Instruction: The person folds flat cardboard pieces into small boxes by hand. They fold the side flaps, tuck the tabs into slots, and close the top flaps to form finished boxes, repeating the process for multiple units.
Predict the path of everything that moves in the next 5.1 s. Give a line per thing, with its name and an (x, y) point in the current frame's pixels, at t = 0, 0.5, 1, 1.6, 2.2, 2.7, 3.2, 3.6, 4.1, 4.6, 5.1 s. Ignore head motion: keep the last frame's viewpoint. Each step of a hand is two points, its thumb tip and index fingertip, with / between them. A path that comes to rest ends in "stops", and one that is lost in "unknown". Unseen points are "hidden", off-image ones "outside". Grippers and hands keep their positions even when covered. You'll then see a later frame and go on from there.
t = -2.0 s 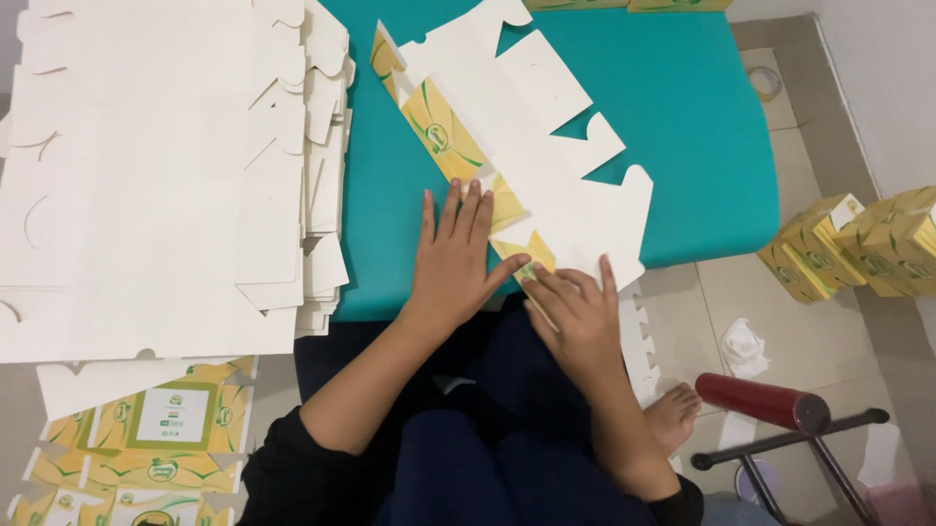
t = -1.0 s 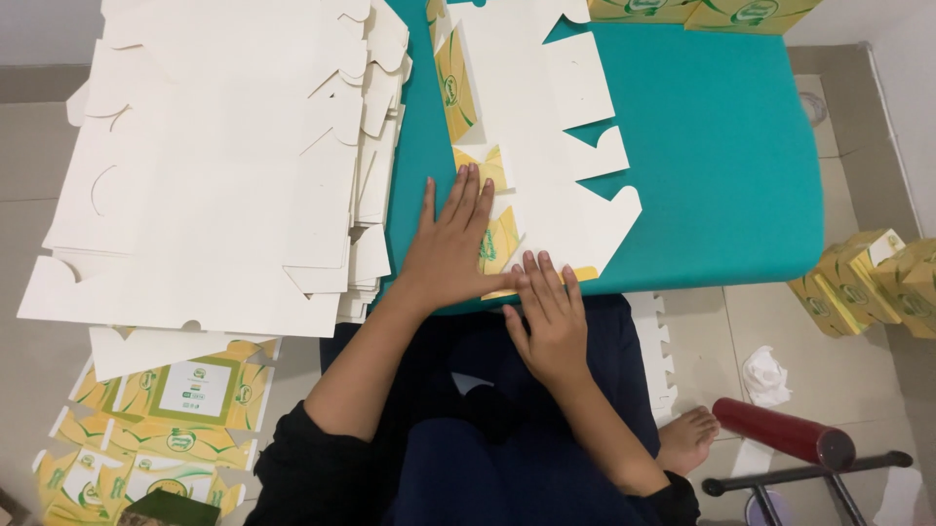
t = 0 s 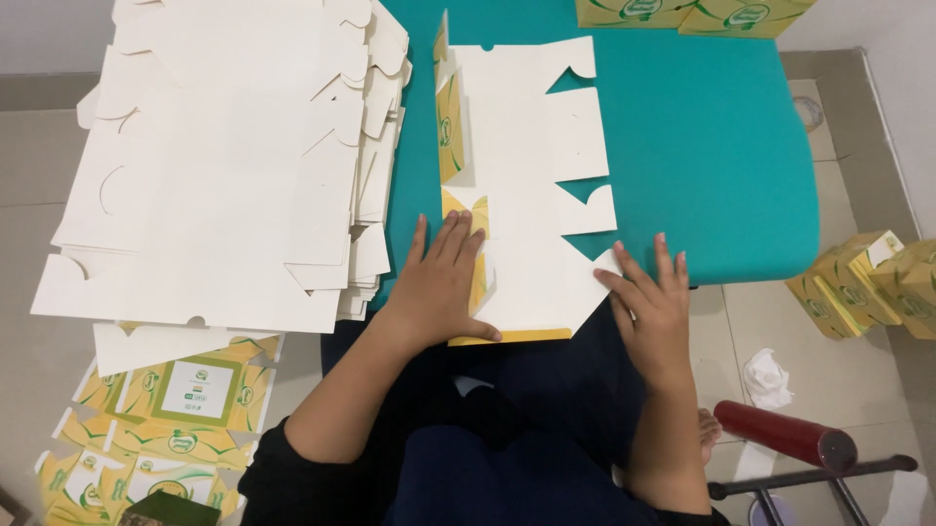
yellow and white cardboard box blank: (524, 190) (602, 193) (610, 178) (608, 185) (607, 175) (599, 178) (589, 175) (585, 178) (585, 177) (583, 176) (583, 169)
left hand: (504, 343)/(480, 235) (500, 259)/(465, 170) (506, 243)/(465, 187) (488, 242)/(477, 199) (494, 246)/(486, 192) (558, 272)/(552, 216) (539, 246)/(536, 198) (533, 247)/(542, 213) (538, 252)/(550, 213) stops
right hand: (614, 287)/(595, 272) (566, 302)/(565, 294) (531, 204)/(550, 202) (494, 255)/(481, 226) (522, 261)/(540, 226) (528, 293)/(536, 261) (538, 262)/(550, 224) (534, 253)/(548, 219) (534, 253)/(548, 221) (534, 262)/(555, 228) (563, 246)/(592, 215)

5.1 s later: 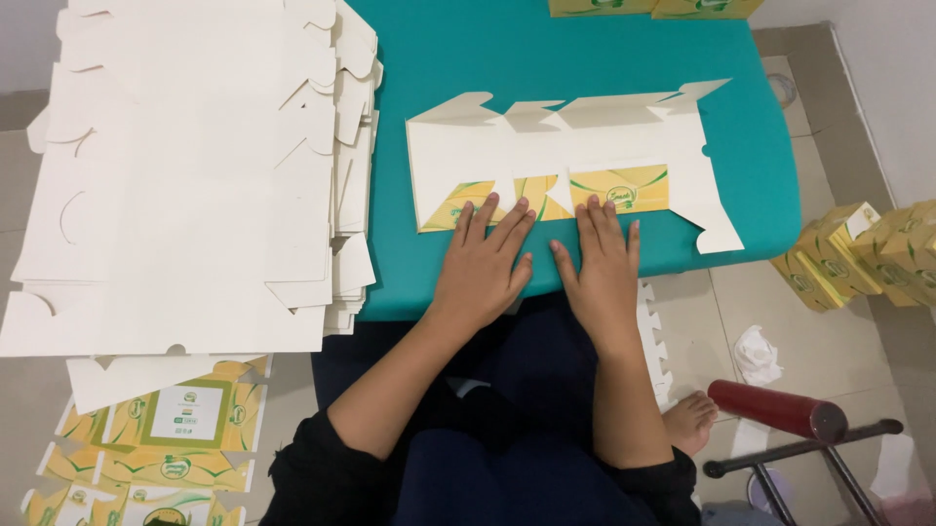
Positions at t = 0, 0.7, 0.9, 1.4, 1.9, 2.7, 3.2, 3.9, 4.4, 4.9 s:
yellow and white cardboard box blank: (566, 164) (566, 161) (566, 162) (565, 161) (567, 159) (533, 129) (537, 128) (530, 129) (537, 121) (551, 114)
left hand: (531, 254)/(534, 214) (533, 251)/(536, 212) (534, 253)/(533, 214) (536, 252)/(535, 214) (536, 252)/(533, 213) (567, 184)/(566, 172) (573, 187)/(573, 179) (523, 216)/(485, 163) (558, 185)/(559, 181) (600, 177)/(610, 171)
right hand: (551, 243)/(578, 209) (561, 238)/(588, 209) (596, 258)/(608, 234) (654, 217)/(675, 194) (724, 225)/(734, 212) (632, 166)/(635, 160) (670, 166)/(672, 163) (630, 175)/(613, 156) stops

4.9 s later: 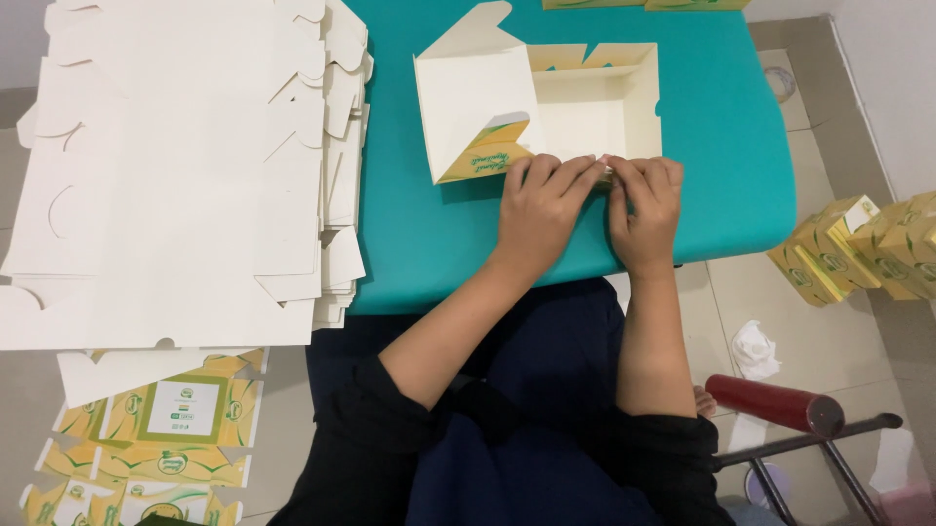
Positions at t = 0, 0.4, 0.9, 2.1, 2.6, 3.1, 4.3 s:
yellow and white cardboard box blank: (541, 108) (545, 105) (560, 176) (536, 49) (533, 53) (538, 56) (521, 56)
left hand: (591, 171)/(600, 165) (586, 173)/(594, 177) (499, 186)/(491, 201) (678, 78)/(691, 44) (480, 128)/(473, 114) (474, 130)/(473, 114) (446, 94)/(444, 91)
right hand: (618, 171)/(603, 156) (683, 182)/(679, 149) (643, 175)/(625, 152) (555, 124)/(563, 133) (516, 126)/(513, 110) (523, 110)/(529, 107) (506, 122)/(502, 103)

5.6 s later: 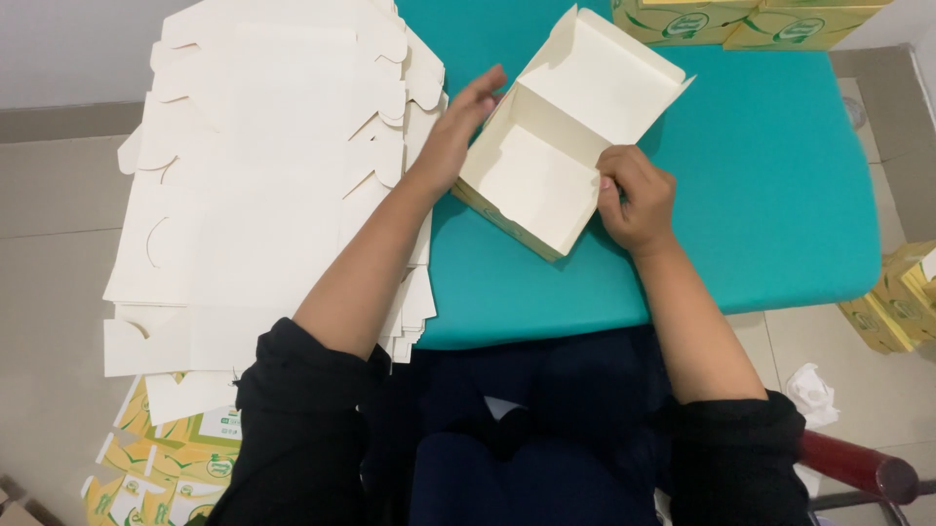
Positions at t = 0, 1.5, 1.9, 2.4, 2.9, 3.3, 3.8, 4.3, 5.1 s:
yellow and white cardboard box blank: (563, 139) (564, 106) (567, 111) (565, 109) (565, 111) stops
left hand: (490, 98)/(499, 68) (486, 99)/(492, 59) (507, 109)/(492, 59) (498, 105)/(492, 59) (493, 105)/(500, 51) (491, 113)/(493, 55) (493, 115)/(495, 54) (497, 115)/(496, 56) (488, 124)/(497, 47)
right hand: (607, 174)/(598, 179) (640, 109)/(626, 64) (619, 116)/(630, 62) (620, 119)/(632, 73) (621, 119)/(628, 72) (621, 123)/(628, 71) (640, 108)/(631, 63) (642, 113)/(637, 57) (618, 108)/(632, 60)

